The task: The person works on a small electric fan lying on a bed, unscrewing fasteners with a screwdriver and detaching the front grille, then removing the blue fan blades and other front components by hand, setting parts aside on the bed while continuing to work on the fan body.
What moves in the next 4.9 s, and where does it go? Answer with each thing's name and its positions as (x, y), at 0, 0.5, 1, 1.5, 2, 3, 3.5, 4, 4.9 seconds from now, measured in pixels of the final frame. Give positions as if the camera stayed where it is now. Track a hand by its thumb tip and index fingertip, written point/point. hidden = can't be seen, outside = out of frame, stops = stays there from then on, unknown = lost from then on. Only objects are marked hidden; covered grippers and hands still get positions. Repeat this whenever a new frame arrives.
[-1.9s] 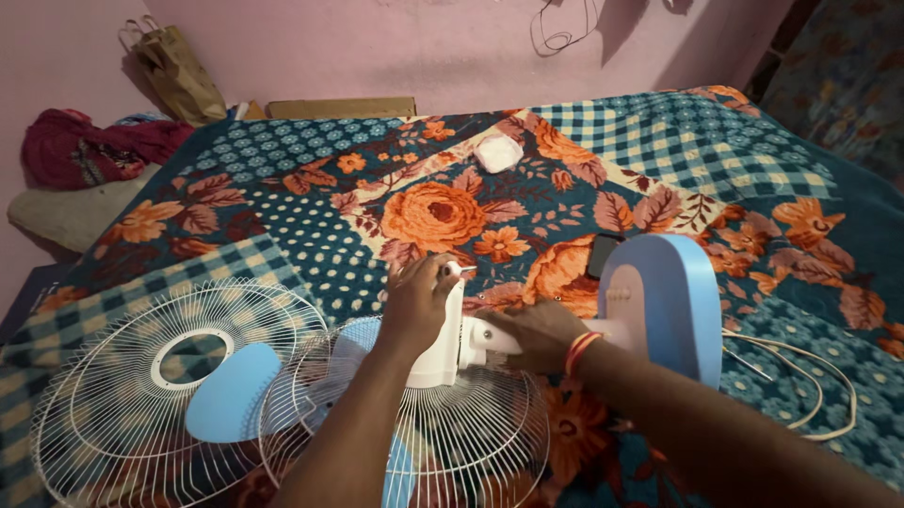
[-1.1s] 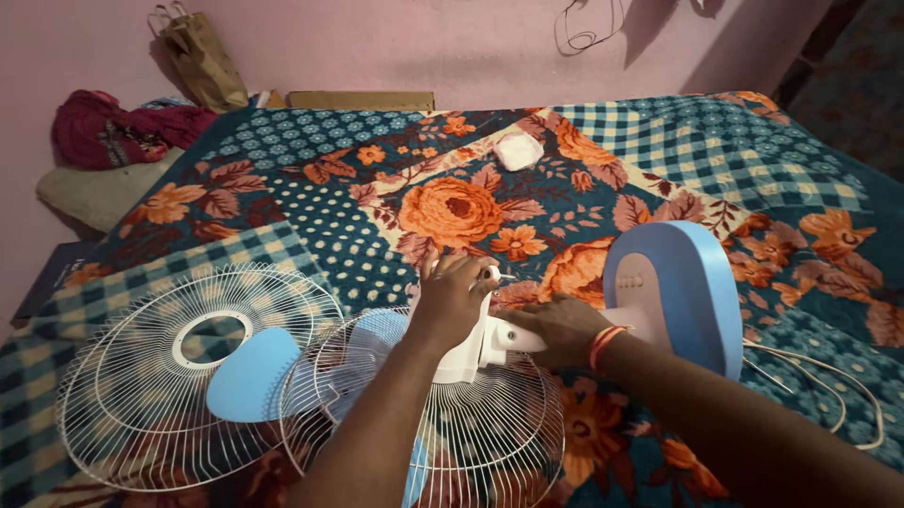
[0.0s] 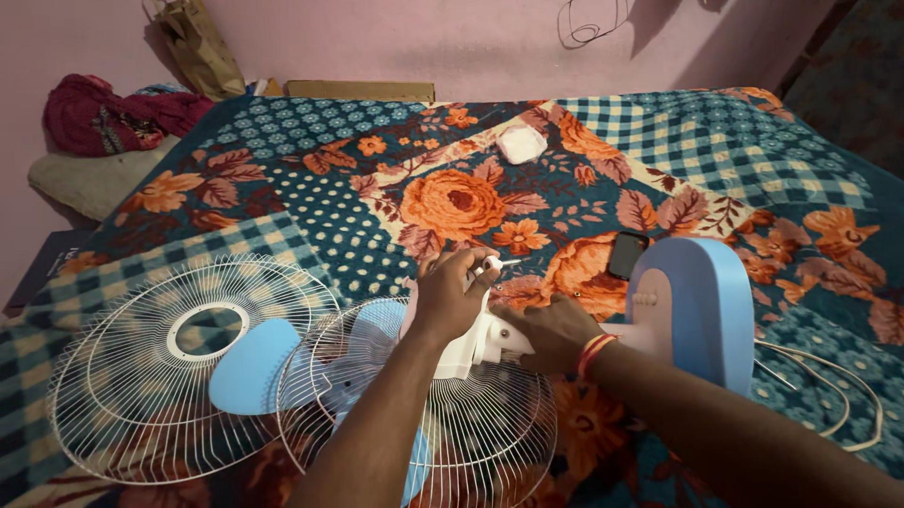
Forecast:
white and blue table fan body with rear grille: (508, 337) (501, 341) (504, 345) (504, 345) (511, 342) (519, 345) (517, 344) (539, 345) (521, 333)
small white knob screw: (496, 264) (492, 266) (347, 314) (386, 285) (405, 304) (422, 308) (411, 308) (410, 298) (409, 277)
left hand: (496, 273)/(493, 257) (494, 274)/(487, 267) (358, 295)/(359, 308) (390, 271)/(399, 277) (398, 311)/(423, 309) (420, 303)/(433, 312) (398, 301)/(399, 309) (527, 358)/(535, 343) (415, 265)/(416, 259)
right hand: (522, 361)/(494, 304) (510, 366)/(496, 310) (518, 366)/(517, 326) (526, 374)/(537, 328) (528, 373)/(547, 340) (516, 362)/(503, 319) (534, 375)/(509, 303) (549, 376)/(550, 325) (501, 336)/(510, 330)

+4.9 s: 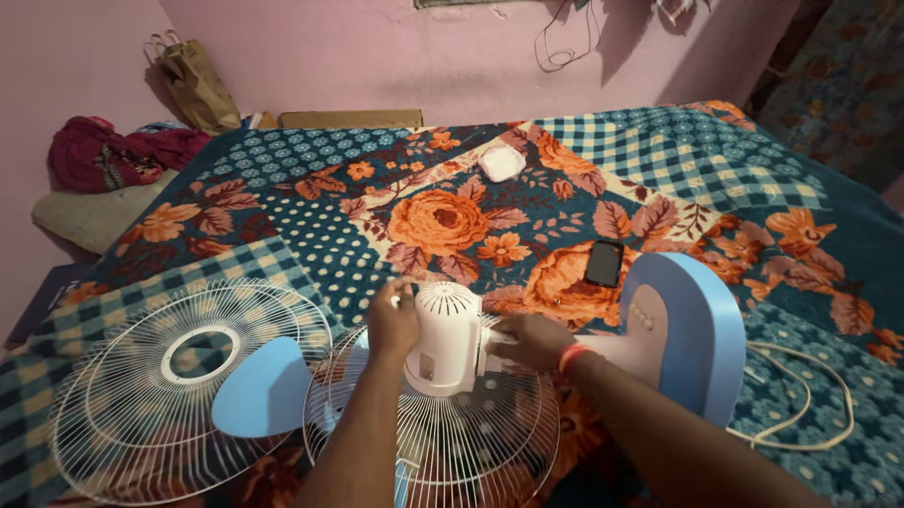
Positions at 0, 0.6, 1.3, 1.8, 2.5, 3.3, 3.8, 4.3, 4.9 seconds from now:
white and blue table fan body with rear grille: (508, 346) (510, 344) (527, 362) (531, 352) (530, 356) (518, 357) stops
small white knob screw: (403, 295) (399, 320) hidden hidden hidden hidden hidden hidden hidden
left hand: (408, 284)/(410, 278) (413, 308)/(421, 312) (502, 372)/(516, 346) (496, 350)/(506, 318) (495, 383)/(490, 340) (399, 301)/(425, 325) (415, 305)/(419, 341) (410, 287)/(427, 315) (465, 334)/(436, 308)
right hand: (490, 349)/(499, 344) (492, 352)/(495, 344) (538, 397)/(533, 346) (547, 388)/(541, 346) (558, 386)/(553, 337) (558, 380)/(554, 345) (553, 372)/(557, 341) (564, 387)/(559, 353) (560, 387)/(551, 354)

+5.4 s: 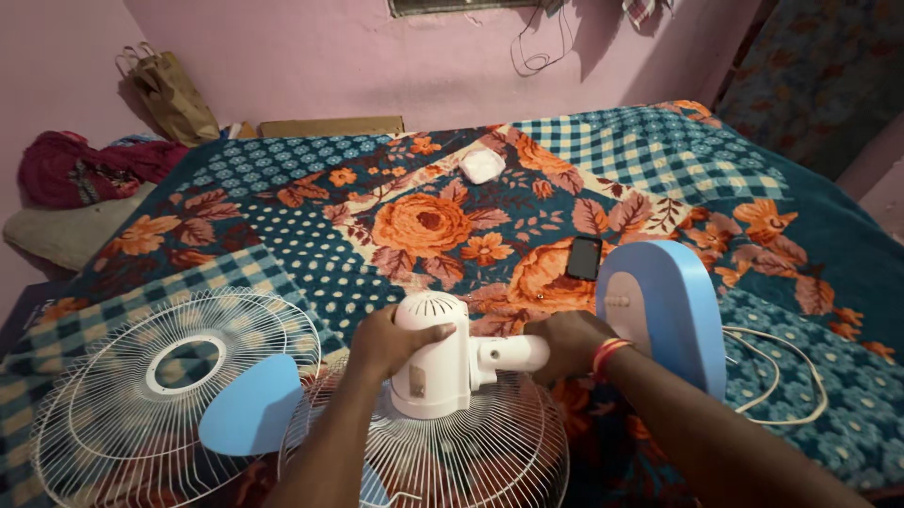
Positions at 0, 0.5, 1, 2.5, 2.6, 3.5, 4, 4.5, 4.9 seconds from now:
small white knob screw: hidden hidden hidden (463, 363) (481, 378) (498, 369) (513, 364) stops
left hand: (450, 332)/(422, 319) (454, 332)/(427, 320) (453, 334)/(418, 321) (470, 367)/(468, 343) (493, 385)/(488, 359) (517, 373)/(497, 361) (518, 370)/(516, 348) (514, 372)/(521, 344) (519, 374)/(510, 355)
right hand: (540, 382)/(533, 347) (516, 381)/(489, 331) (499, 376)/(487, 331) (509, 376)/(489, 344) (509, 376)/(491, 345) (507, 376)/(498, 348) (510, 375)/(501, 347) (509, 371)/(492, 340) (511, 380)/(500, 348)

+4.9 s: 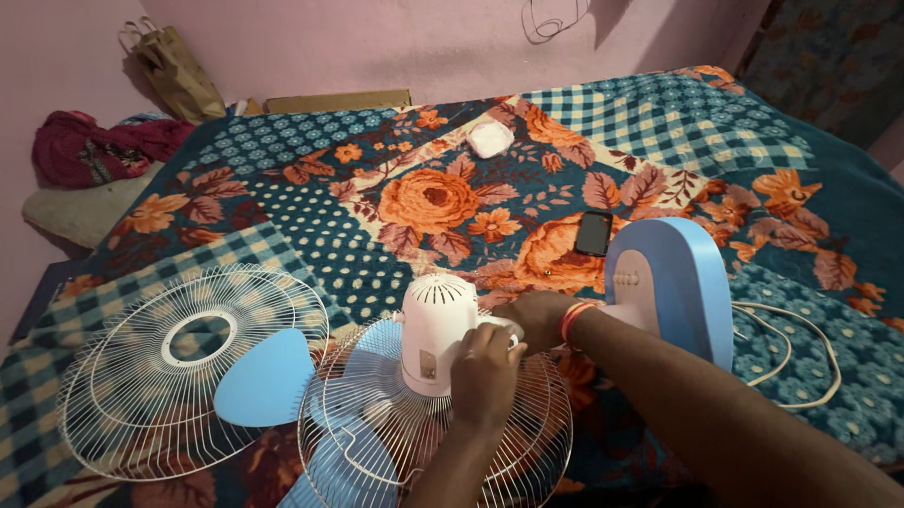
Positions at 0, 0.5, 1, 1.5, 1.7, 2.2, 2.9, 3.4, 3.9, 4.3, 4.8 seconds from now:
left hand: (521, 350)/(512, 332) (521, 348)/(502, 334) (524, 349)/(495, 341) (530, 348)/(501, 337) (521, 343)/(520, 338) (521, 336)/(514, 330) (519, 356)/(522, 346) (516, 353)/(500, 339) (521, 358)/(501, 343) (510, 357)/(517, 347) (505, 350)/(511, 344)

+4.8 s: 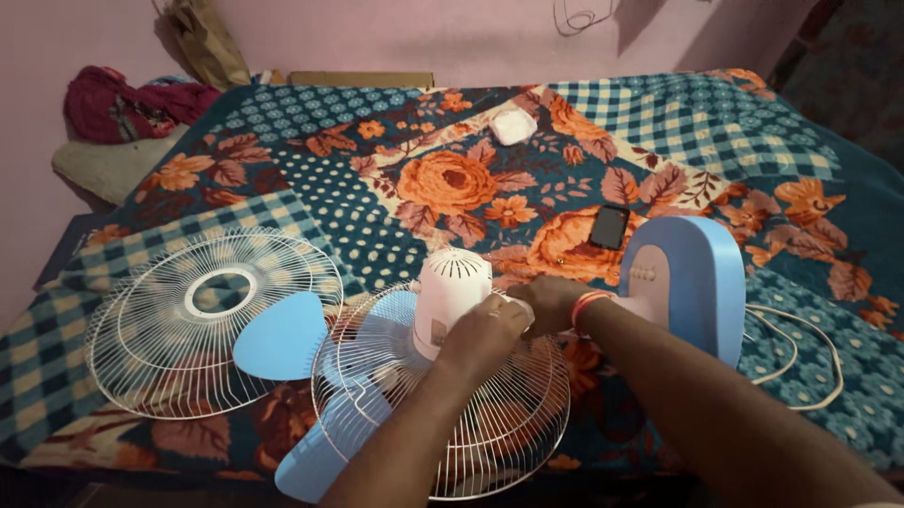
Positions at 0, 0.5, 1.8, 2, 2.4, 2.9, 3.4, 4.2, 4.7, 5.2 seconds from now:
left hand: (519, 326)/(526, 320) (516, 332)/(529, 320) (483, 307)/(414, 293) stops
right hand: (525, 338)/(517, 309) (521, 336)/(517, 310) (516, 343)/(531, 296) (503, 326)/(524, 322) (509, 333)/(516, 325) (516, 318)/(539, 337) (507, 308)/(514, 331) (497, 334)/(530, 338) (513, 334)/(497, 338) (515, 330)/(502, 344)

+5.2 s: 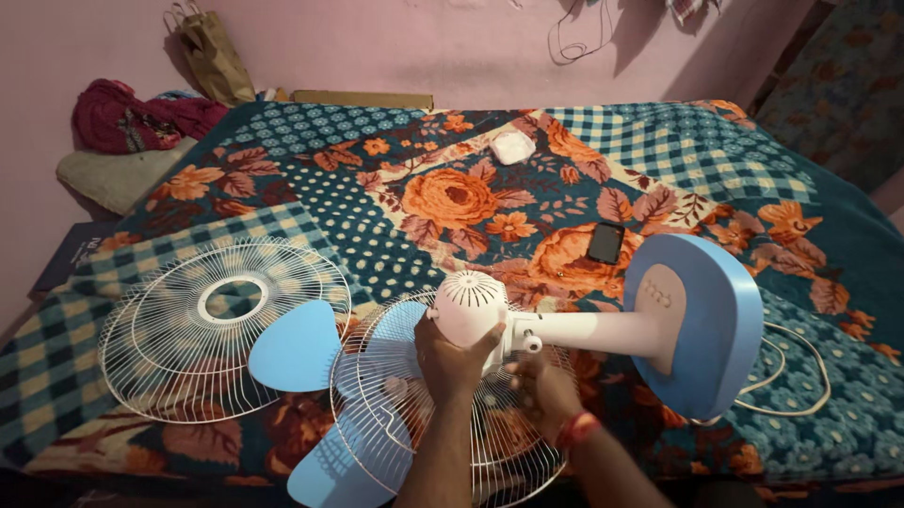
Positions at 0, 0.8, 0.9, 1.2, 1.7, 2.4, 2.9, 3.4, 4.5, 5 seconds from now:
right hand: (530, 347)/(515, 361) (524, 352)/(547, 356) (538, 328)/(519, 356) (516, 365)/(532, 345) (524, 357)/(545, 342) (524, 352)/(528, 340) (519, 362)/(540, 335) (530, 335)/(544, 345) (542, 335)/(553, 351) (528, 340)/(548, 351)

